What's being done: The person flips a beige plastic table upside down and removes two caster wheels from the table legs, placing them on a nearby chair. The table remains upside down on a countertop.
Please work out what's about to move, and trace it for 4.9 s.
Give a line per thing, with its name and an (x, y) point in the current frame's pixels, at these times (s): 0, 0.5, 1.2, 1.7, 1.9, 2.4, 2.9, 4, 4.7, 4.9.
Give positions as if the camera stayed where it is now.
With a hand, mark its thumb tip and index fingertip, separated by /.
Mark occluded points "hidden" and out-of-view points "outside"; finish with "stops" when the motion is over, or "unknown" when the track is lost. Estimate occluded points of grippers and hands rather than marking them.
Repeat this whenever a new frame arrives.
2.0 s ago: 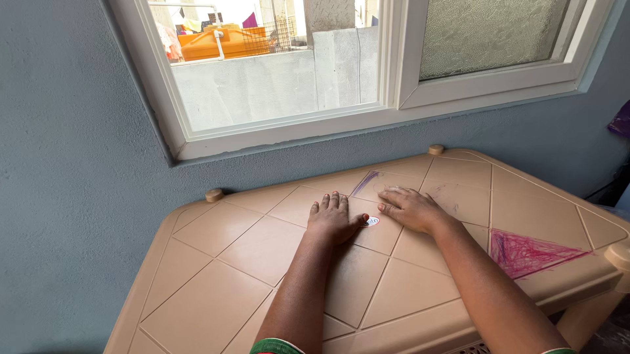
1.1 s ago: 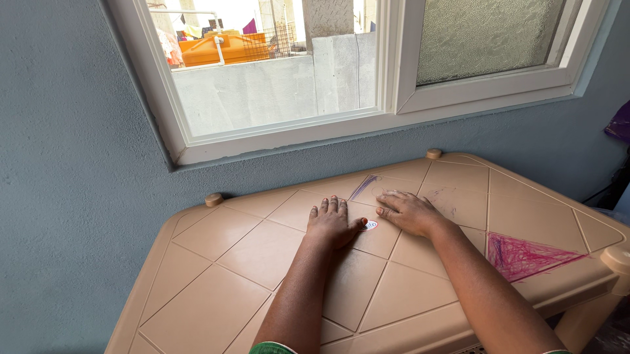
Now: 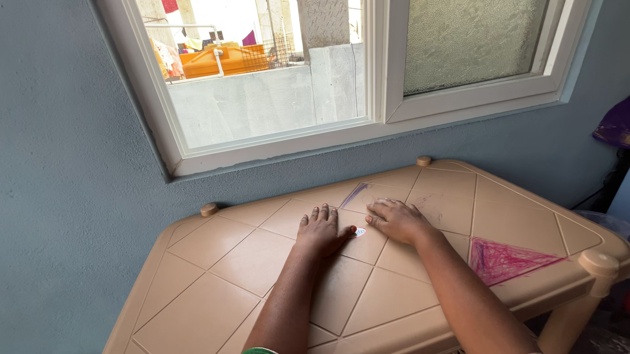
beige plastic two-tier table: (356, 260) (356, 260) (356, 260) (356, 260) (356, 260) (356, 260) (356, 260) (356, 260) (356, 260) (354, 297)
left hand: (356, 227)/(334, 206) (359, 237)/(339, 230) (375, 253)/(354, 258) (417, 267)/(406, 272) (452, 269)/(439, 272) (487, 267)/(455, 253) (524, 264)/(484, 247) (536, 310)/(518, 266) (403, 343)/(416, 300) (377, 347)/(386, 300)
right hand: (367, 219)/(370, 204) (375, 225)/(370, 215) (411, 250)/(409, 246) (469, 267)/(459, 253) (479, 277)/(468, 260) (514, 288)/(498, 258) (546, 285)/(533, 257) (540, 331)/(545, 272) (461, 334)/(446, 299) (449, 321)/(436, 290)

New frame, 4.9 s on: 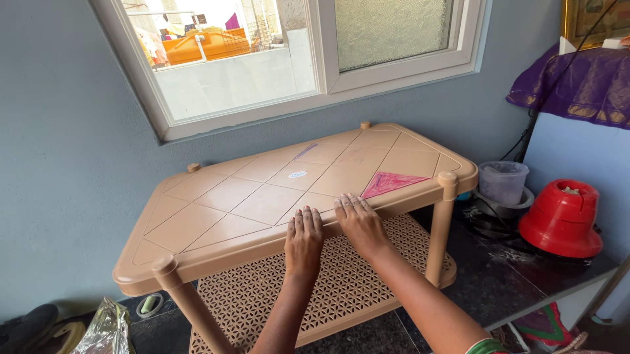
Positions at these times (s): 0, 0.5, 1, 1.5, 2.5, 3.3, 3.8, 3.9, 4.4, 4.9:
beige plastic two-tier table: (303, 222) (314, 234) (324, 241) (321, 240) (319, 226) (326, 223) (327, 219) stops
left hand: (307, 240)/(311, 209) (315, 240)/(321, 207) (315, 192)/(324, 181) (305, 178)/(314, 168) (305, 162)/(306, 150) (376, 143)/(381, 125) (366, 136)/(372, 114) (365, 137)/(371, 113) (352, 144)/(361, 119) (304, 155)/(307, 129)
right hand: (349, 219)/(340, 200) (373, 213)/(353, 195) (373, 175)/(359, 161) (370, 168)/(355, 148) (416, 152)/(418, 124) (450, 178)/(454, 137) (438, 169)/(443, 126) (437, 172)/(447, 128) (443, 180)/(460, 141) (384, 169)/(390, 129)

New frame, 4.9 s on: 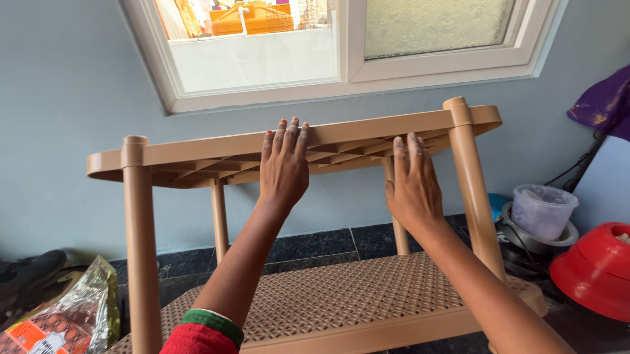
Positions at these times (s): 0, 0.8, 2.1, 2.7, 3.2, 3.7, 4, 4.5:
beige plastic two-tier table: (310, 226) (284, 235) (257, 233) (277, 255) (269, 266) (273, 257) (283, 247) (294, 247)
left hand: (294, 153)/(301, 123) (168, 172)/(148, 129) (166, 199)/(142, 151) (178, 274)/(164, 228) (215, 342)/(200, 292) outside/(237, 308) (245, 345)/(252, 314) (255, 336)/(255, 332)
right hand: (386, 182)/(400, 137) (227, 166)/(200, 133) (204, 175)/(191, 151) (214, 273)/(192, 235) (232, 345)/(226, 291) outside/(269, 319) (290, 340)/(278, 307) (297, 329)/(289, 324)

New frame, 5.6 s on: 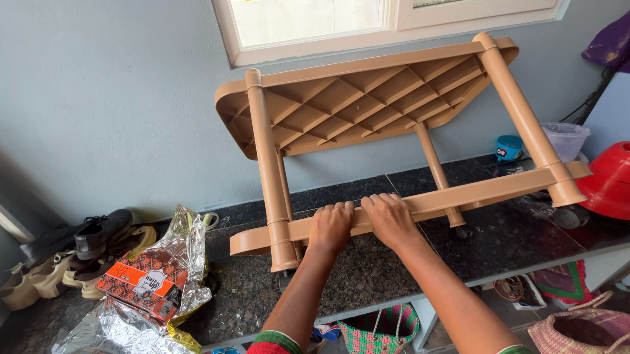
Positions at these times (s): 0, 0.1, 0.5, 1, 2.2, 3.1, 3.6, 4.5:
beige plastic two-tier table: (379, 159) (379, 160) (374, 166) (358, 169) (355, 170) (354, 175) (350, 176) (345, 176)
left hand: (343, 220)/(344, 214) (341, 217)/(343, 212) (332, 201)/(334, 199) (322, 184)/(323, 180) (307, 163)/(311, 166) (314, 192)/(311, 157) (317, 208)/(310, 158) (307, 205)/(305, 159)
right hand: (374, 209)/(370, 210) (373, 207)/(369, 208) (365, 194)/(360, 194) (350, 175)/(348, 172) (339, 164)/(333, 154) (346, 180)/(336, 151) (411, 170)/(394, 146) (415, 170)/(405, 144)

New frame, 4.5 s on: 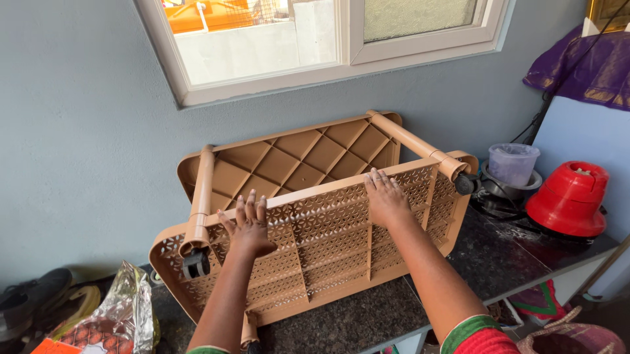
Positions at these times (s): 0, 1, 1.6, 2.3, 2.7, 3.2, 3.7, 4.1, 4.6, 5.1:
beige plastic two-tier table: (307, 211) (311, 210) (326, 201) stops
black caster wheel: (465, 184) (465, 184) (475, 170) (470, 170) (474, 172) (479, 177) (475, 170) stops
left hand: (266, 248)/(262, 196) (363, 209)/(360, 175) (415, 194)/(416, 159) (430, 189)/(430, 156) (437, 186)/(429, 155) (433, 179)/(431, 154) stops
right hand: (380, 200)/(368, 172) (394, 209)/(382, 180) (436, 173)/(453, 171) (436, 183)/(450, 179) (436, 178)/(444, 177) (435, 176)/(445, 176) (439, 180)/(454, 171) stops

